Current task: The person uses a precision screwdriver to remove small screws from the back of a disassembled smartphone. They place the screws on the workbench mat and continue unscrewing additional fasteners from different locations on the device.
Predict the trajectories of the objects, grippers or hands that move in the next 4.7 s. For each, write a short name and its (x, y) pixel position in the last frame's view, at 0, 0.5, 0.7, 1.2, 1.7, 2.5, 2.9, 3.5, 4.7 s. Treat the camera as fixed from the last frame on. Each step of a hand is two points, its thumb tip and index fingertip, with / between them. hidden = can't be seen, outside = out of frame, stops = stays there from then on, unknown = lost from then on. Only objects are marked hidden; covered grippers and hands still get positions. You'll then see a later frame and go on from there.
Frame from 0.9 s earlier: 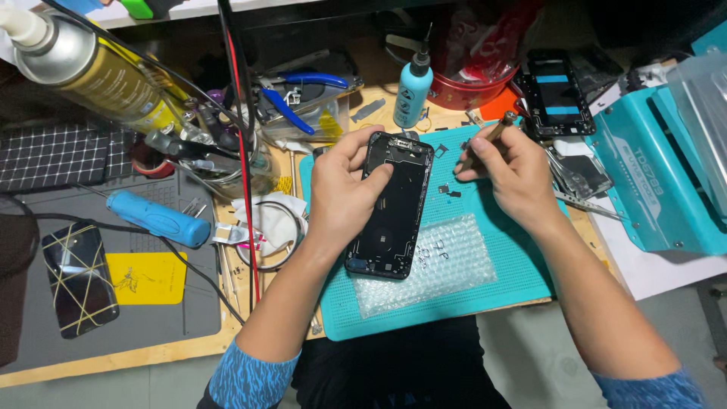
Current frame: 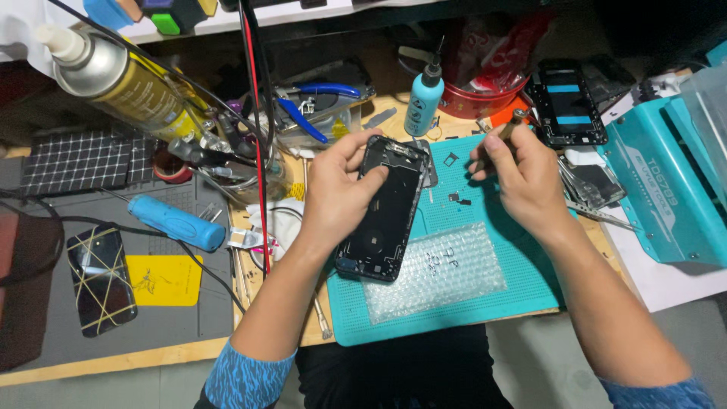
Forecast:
black smartphone rear housing: (383, 209) (395, 212) (393, 210) (378, 202) (370, 213) (328, 210) (307, 189) (321, 187) (413, 219)
bronze precision screwdriver: (507, 130) (513, 126) (517, 135) (500, 146) (466, 218) (576, 120) (602, 87) (508, 197) (479, 183)
bubble wrap pouch with handwriting: (433, 273) (433, 273) (433, 273) (433, 273) (437, 275) (473, 152) (481, 111) (449, 259) (446, 288)
left hand: (384, 171)/(381, 134) (400, 174)/(401, 139) (397, 172)/(399, 136) (378, 162)/(377, 125) (370, 173)/(368, 135) (317, 167)/(308, 112) (292, 148)/(277, 96) (311, 149)/(298, 101) (400, 175)/(394, 139)
right hand: (489, 135)/(482, 145) (496, 135)/(487, 141) (498, 142)/(489, 147) (497, 158)/(494, 157) (472, 285)/(467, 211) (545, 153)/(600, 158) (554, 108)/(565, 99) (493, 218)/(489, 219) (454, 195)/(463, 198)

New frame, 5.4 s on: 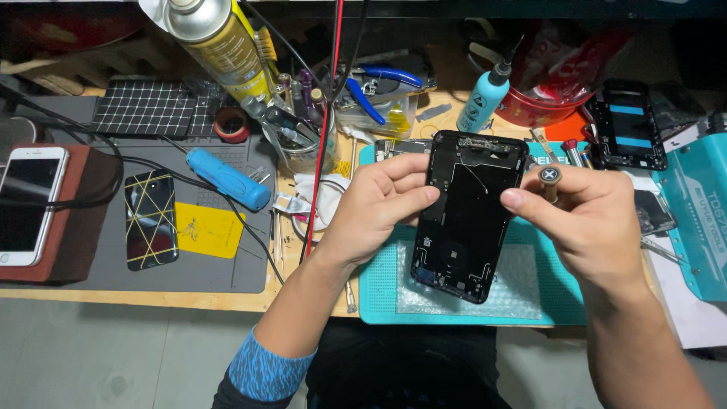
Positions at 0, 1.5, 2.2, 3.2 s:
black smartphone rear housing: (469, 216) (456, 230) (453, 215) (432, 206)
bronze precision screwdriver: (550, 187) (497, 178) (516, 182) (648, 136)
left hand: (435, 192)/(451, 161) (454, 192)/(460, 166) (463, 252)/(478, 171) (441, 240)/(460, 168)
right hand: (510, 198)/(517, 202) (475, 179)/(499, 183) (490, 183)/(516, 205) (635, 119)/(591, 149)

